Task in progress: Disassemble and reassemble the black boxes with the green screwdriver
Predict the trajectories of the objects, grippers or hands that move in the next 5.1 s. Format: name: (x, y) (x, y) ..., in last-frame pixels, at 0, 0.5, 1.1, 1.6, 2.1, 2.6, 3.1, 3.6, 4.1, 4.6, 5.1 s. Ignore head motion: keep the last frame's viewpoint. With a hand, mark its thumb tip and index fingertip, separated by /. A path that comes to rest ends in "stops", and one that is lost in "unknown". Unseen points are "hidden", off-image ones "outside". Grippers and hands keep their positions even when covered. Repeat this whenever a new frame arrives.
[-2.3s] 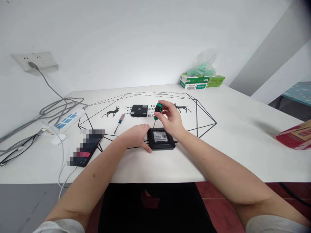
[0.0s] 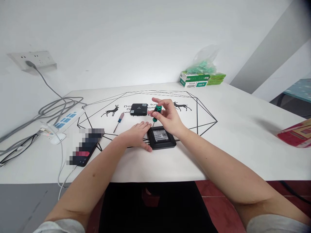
right hand: (153, 113)/(157, 107) (156, 112)/(151, 105) (157, 110)/(152, 106) (156, 112)/(155, 109) (155, 113)/(150, 106) (156, 111)/(150, 105) (152, 115)/(155, 108) (158, 114)/(151, 107) stops

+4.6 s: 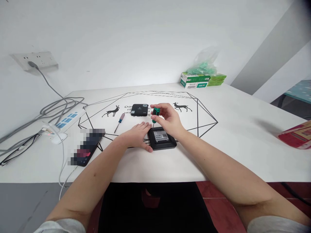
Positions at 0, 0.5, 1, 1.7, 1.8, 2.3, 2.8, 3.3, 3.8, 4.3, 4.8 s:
green-handled screwdriver: (155, 116) (154, 116) (155, 115) (159, 113) (168, 108) (172, 116) (176, 119) stops
black plastic box: (162, 138) (161, 138) (162, 138) (162, 138) (163, 137) (164, 133) (150, 117) (158, 122) (158, 114) (156, 109) (156, 108)
left hand: (154, 153)/(152, 125) (154, 152)/(152, 124) (154, 153)/(152, 124) (155, 153)/(153, 124) (160, 152)/(158, 125) (167, 146)/(165, 118) (151, 117)/(141, 105) (153, 128)/(151, 118) (139, 121)/(134, 111) stops
right hand: (152, 117)/(153, 107) (153, 116)/(151, 108) (151, 117)/(152, 106) (158, 109)/(161, 101) (165, 103)/(167, 96) (170, 119)/(171, 115) (151, 132)/(147, 111) (161, 133)/(154, 117) (161, 120)/(157, 112) (158, 114)/(156, 108) (156, 112)/(155, 108)

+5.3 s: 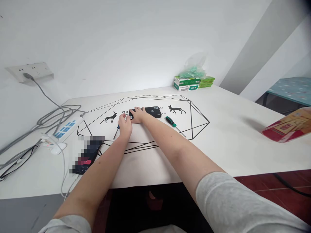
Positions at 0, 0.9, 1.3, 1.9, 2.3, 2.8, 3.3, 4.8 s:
green-handled screwdriver: (173, 124) (173, 124) (170, 120) (161, 109) (159, 111) (158, 112) stops
black plastic box: (136, 114) (150, 125) (154, 133) (155, 135) stops
left hand: (127, 116)/(126, 114) (154, 138)/(148, 115) (156, 144)/(154, 123) (156, 143)/(156, 126) (157, 146)/(157, 127) stops
right hand: (128, 121)/(130, 110) (153, 133)/(147, 114) (165, 123)/(169, 117) (159, 109)/(161, 99) (156, 113)/(156, 102) (156, 114)/(156, 103) (154, 116)/(154, 105) (156, 113)/(159, 106)

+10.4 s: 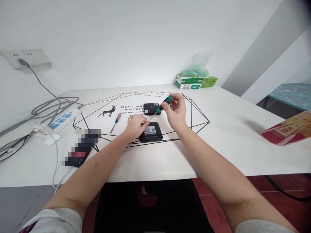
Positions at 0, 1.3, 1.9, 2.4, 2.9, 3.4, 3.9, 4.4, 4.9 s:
green-handled screwdriver: (162, 107) (141, 110) (142, 111) (144, 111) (144, 110) (143, 110) (143, 109) stops
left hand: (146, 123)/(147, 126) (147, 146)/(144, 121) stops
right hand: (162, 103)/(168, 97) (136, 104)/(139, 101) (137, 106)/(137, 103) (138, 107)/(140, 102) (138, 106)/(138, 101) (137, 107)/(138, 100) (138, 107)/(141, 99) (139, 108)/(141, 99) (142, 106)/(145, 96)

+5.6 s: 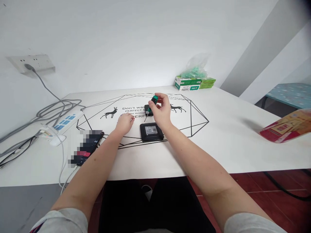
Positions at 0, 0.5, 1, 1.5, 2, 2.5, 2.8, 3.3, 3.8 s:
green-handled screwdriver: (151, 107) (150, 107) (148, 112) (145, 115) (145, 118) stops
left hand: (132, 119)/(134, 121) (132, 119)/(135, 120) (147, 140)/(148, 122) (149, 141)/(152, 122) stops
right hand: (150, 102)/(154, 95) (148, 103)/(152, 96) (146, 108)/(147, 101) (141, 114)/(142, 108) (139, 111)/(142, 110) (145, 110)/(141, 110) (141, 116)/(139, 113) (141, 113)/(142, 112) (143, 111)/(145, 111)

